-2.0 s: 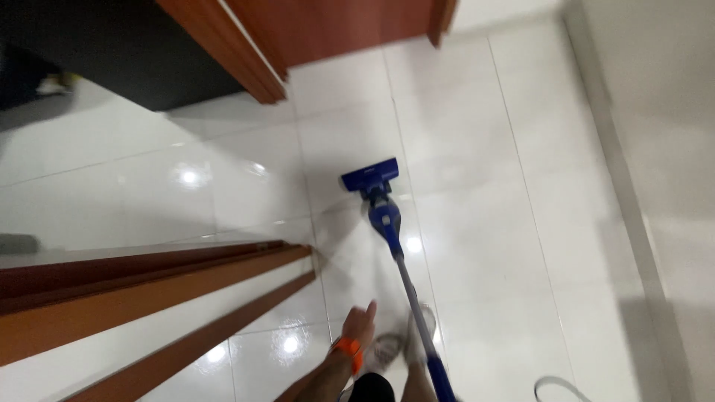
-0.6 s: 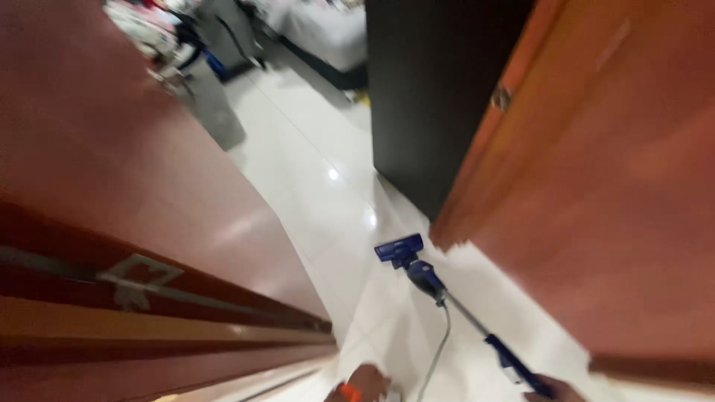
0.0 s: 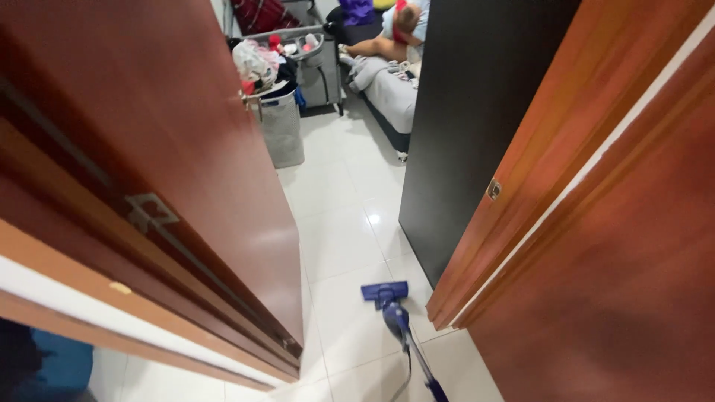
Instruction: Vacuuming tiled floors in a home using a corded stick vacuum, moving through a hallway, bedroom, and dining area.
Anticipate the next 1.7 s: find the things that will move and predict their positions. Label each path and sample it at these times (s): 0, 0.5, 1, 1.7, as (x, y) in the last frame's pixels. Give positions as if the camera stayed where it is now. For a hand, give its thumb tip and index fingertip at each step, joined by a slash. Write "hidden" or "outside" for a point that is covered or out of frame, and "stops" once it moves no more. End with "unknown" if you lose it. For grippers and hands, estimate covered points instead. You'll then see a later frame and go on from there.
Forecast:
blue corded stick vacuum: (393, 326) (397, 307) (354, 217) (344, 165)

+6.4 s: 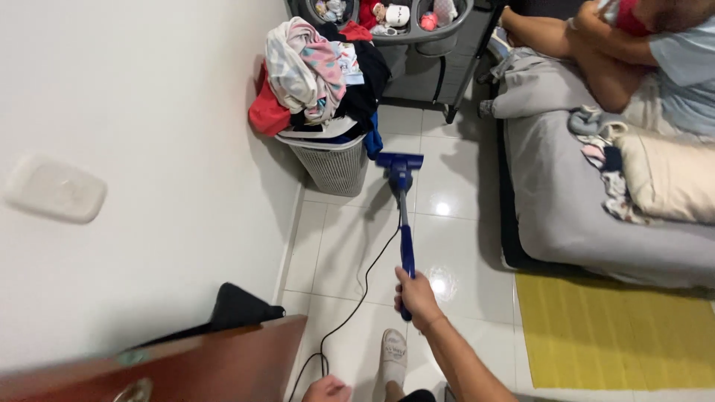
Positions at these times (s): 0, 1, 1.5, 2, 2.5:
blue corded stick vacuum: (401, 188) outside (325, 393) outside (282, 382)
right hand: (399, 267)/(400, 277) outside outside outside outside

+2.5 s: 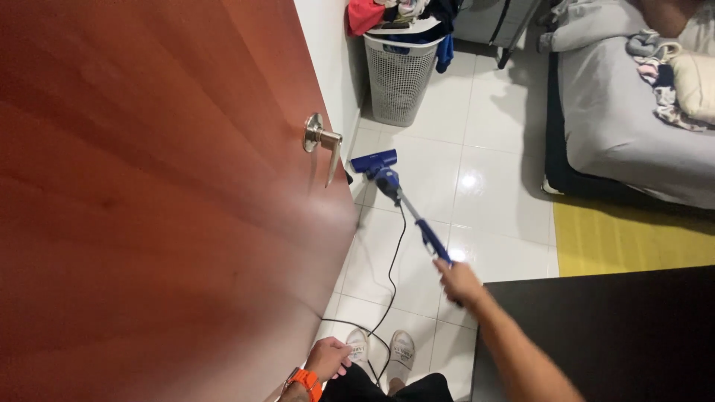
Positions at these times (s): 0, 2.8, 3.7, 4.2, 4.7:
blue corded stick vacuum: (391, 186) (456, 142) (402, 305) (430, 316) (427, 387)
right hand: (435, 261)/(439, 274) (429, 218)/(434, 226) (413, 397)/outside outside outside

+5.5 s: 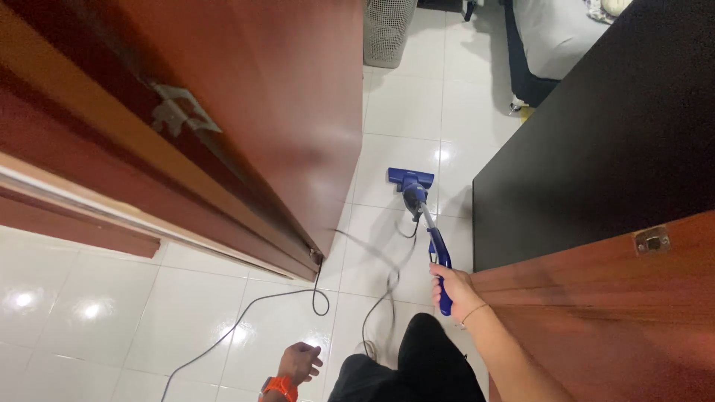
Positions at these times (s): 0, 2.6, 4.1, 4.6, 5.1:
blue corded stick vacuum: (417, 201) (429, 316) outside (377, 345) hidden
black power cord: (320, 293) (282, 354) outside outside (248, 348)
left hand: (318, 348)/(317, 354) outside outside outside (150, 359)/(168, 361)
right hand: (428, 265)/(435, 275) outside outside outside unknown

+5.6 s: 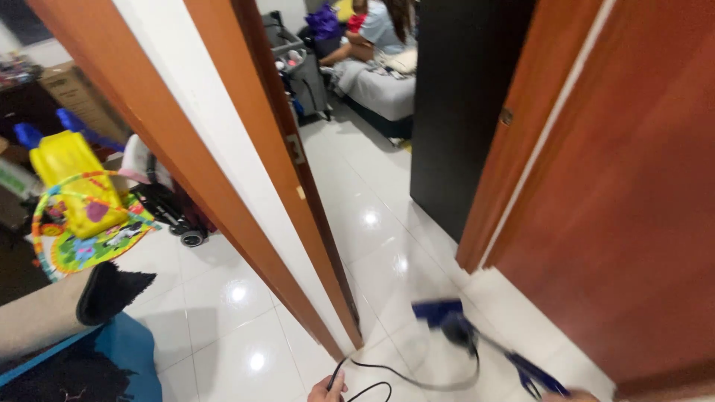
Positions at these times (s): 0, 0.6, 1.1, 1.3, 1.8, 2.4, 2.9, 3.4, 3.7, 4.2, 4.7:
blue corded stick vacuum: hidden (476, 385) (458, 392) (464, 342) (471, 352) outside outside (515, 352) (531, 340) outside outside
black power cord: (374, 366) outside (366, 400) (352, 363) (350, 370) outside outside (372, 368) (379, 371) (360, 391) outside
left hand: (341, 371)/(346, 394) outside outside (344, 392)/(319, 394) (331, 398)/(317, 395) outside outside (345, 397)/(334, 388) (346, 398)/(337, 386) outside outside

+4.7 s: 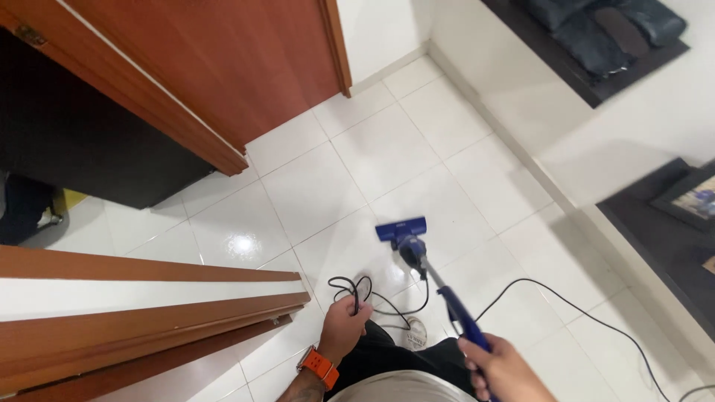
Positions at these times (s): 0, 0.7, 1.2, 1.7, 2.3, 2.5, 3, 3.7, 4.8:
blue corded stick vacuum: (414, 254) (404, 181) (443, 227) (440, 291) (442, 241) (453, 239) (482, 121) (469, 70) (449, 0)
black power cord: (357, 290) (347, 281) (382, 298) (376, 310) (346, 289) (351, 270) (410, 174) (411, 119) (365, 8)
left hand: (368, 306)/(362, 316) (358, 309)/(354, 317) (379, 322)/(377, 332) (375, 337)/(364, 345) (336, 306)/(327, 313) (343, 274)/(338, 281) (395, 197)/(392, 207) (395, 141)/(394, 149) (328, 12)/(327, 22)
right hand: (459, 341)/(472, 357) (441, 257)/(443, 260) (505, 340)/(512, 351) outside (462, 340)/(458, 360) (506, 338)/(502, 363) (549, 198)/(556, 216) (531, 128)/(541, 145) (499, 47)/(504, 66)

